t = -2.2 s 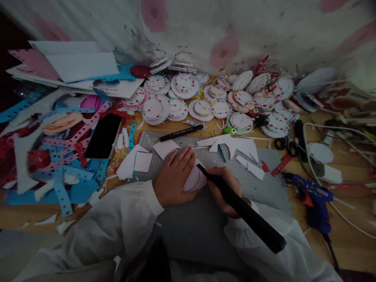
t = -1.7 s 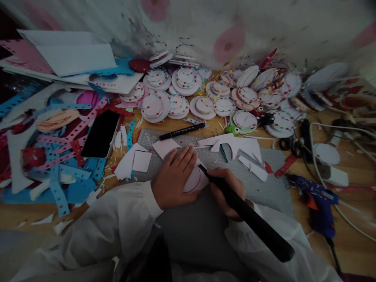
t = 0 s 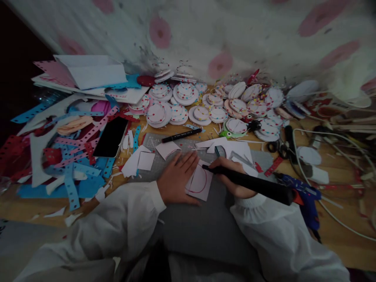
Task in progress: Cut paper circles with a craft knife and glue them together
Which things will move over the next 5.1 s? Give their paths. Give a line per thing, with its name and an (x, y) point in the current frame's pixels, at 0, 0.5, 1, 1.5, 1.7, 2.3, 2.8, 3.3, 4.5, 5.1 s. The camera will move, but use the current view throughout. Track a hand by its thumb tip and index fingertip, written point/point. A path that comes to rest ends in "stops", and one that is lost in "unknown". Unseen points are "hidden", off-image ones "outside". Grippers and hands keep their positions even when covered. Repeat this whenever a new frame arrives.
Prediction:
black craft knife: (248, 182) (252, 189) (252, 201) (241, 180) (239, 183) (236, 202) (233, 209) (231, 220) (274, 231) (246, 196)
white paper piece with red drawn circle: (197, 179) (198, 180) (197, 179) (191, 175) (191, 175) (191, 176) (190, 176) (190, 176) (195, 172) (192, 174)
left hand: (205, 210)/(200, 160) (203, 203)/(203, 158) (203, 203)/(203, 158) (202, 197)/(192, 154) (200, 196)/(194, 154) (201, 195)/(193, 153) (201, 195)/(193, 154) (201, 194)/(193, 154) (197, 192)/(196, 158) (193, 194)/(198, 167)
right hand: (219, 174)/(212, 170) (221, 177)/(213, 174) (220, 184)/(215, 179) (214, 172)/(208, 169) (211, 173)/(205, 170) (209, 182)/(205, 177) (207, 186)/(205, 181) (206, 193)/(204, 186) (240, 190)/(243, 185) (215, 176)/(210, 171)

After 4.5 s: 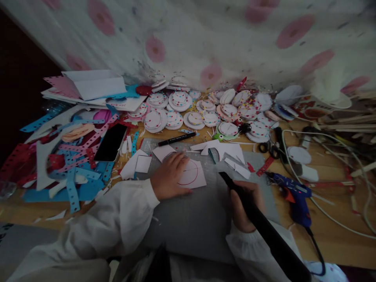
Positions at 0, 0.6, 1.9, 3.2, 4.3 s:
black craft knife: (261, 226) (235, 193) (232, 199) (226, 207) (242, 215)
left hand: (192, 193)/(190, 160) (188, 194)/(192, 169) (188, 193)/(193, 168) (190, 195)/(192, 168) (178, 191)/(192, 174)
right hand: (231, 189)/(234, 184) (207, 176)/(203, 171) (206, 179)/(202, 175) (204, 183)/(201, 177) (217, 186)/(216, 181)

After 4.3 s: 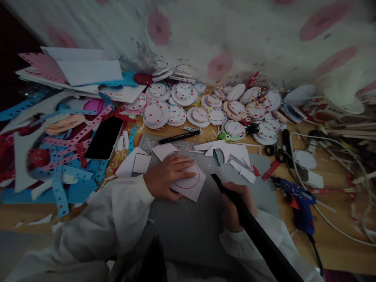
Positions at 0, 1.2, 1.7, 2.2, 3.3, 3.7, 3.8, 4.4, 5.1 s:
black craft knife: (253, 227) (242, 207) (241, 208) (240, 204) (233, 218) (248, 223) (259, 222) (240, 202) (236, 204)
left hand: (179, 194)/(195, 177) (186, 183)/(198, 177) (187, 182)/(198, 177) (189, 183)/(199, 177) (198, 205)/(198, 161) (197, 203)/(198, 161) (193, 203)/(198, 162) (195, 195)/(196, 157) (192, 199)/(196, 159)
right hand: (223, 192)/(223, 187) (210, 181)/(206, 176) (208, 181)/(204, 177) (209, 180)/(205, 176) (208, 188)/(204, 184) (216, 189)/(213, 185) (225, 185)/(223, 182) (212, 177)/(209, 173) (207, 182)/(202, 178)

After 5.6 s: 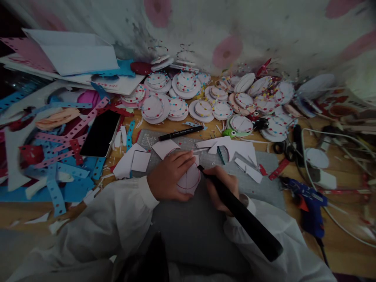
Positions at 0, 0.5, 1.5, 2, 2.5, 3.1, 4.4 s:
black craft knife: (239, 211) (241, 222) (246, 212) (249, 206) (247, 202) (240, 201) (236, 220)
left hand: (192, 198)/(198, 160) (192, 199)/(199, 159) (186, 199)/(198, 164) (182, 207)/(200, 168) (185, 197)/(194, 159) (191, 198)/(197, 158) (192, 197)/(196, 158)
right hand: (208, 183)/(204, 178) (210, 189)/(207, 186) unknown

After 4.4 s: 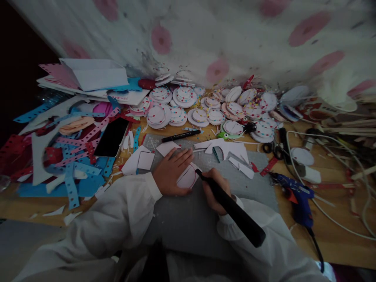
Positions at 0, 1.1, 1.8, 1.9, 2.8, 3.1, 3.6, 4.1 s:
black craft knife: (230, 207) (231, 194) (226, 208) (226, 214) (221, 230) (256, 235) (214, 204) (212, 196)
left hand: (192, 192)/(195, 157) (188, 198)/(191, 162) (188, 193)/(191, 162) (188, 193)/(191, 162) (190, 194)/(190, 161) (191, 195)/(189, 160) (218, 226)/(212, 213) (205, 212)/(207, 205)
right hand: (204, 183)/(203, 181) (205, 180)/(203, 178) (204, 187)/(204, 184) (204, 188)/(204, 186) (202, 197)/(202, 195) (226, 196)/(228, 193) (212, 186)/(207, 173) (213, 193)/(208, 184)

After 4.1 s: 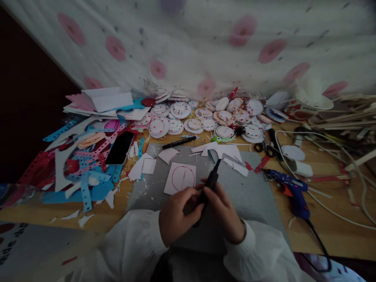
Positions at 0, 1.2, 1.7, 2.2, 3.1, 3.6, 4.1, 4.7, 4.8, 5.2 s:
black craft knife: (207, 190) (224, 199) (211, 204) (215, 225) (217, 235) (218, 233) (207, 222) (202, 220) (201, 220) (197, 216)
white paper piece with red drawn circle: (181, 179) (181, 179) (190, 196) (178, 194) (176, 198) (178, 198) (179, 197) (179, 196) (179, 196) (178, 193)
left hand: (201, 204)/(203, 198) (179, 190)/(185, 183) (191, 198)/(186, 204) (180, 195)/(182, 201) (177, 201)/(182, 203) (178, 204)/(184, 204) (179, 205)/(184, 204) (179, 201)/(184, 204) (178, 200)/(183, 205) (175, 193)/(173, 204)
right hand: (207, 187)/(203, 180) (221, 190)/(215, 181) (210, 199)/(205, 188) (210, 221)/(206, 211) (209, 237)/(204, 225) (213, 240)/(208, 225) (203, 223)/(199, 223) (202, 222)/(200, 226) (201, 221)/(200, 226) (204, 218)/(197, 215)

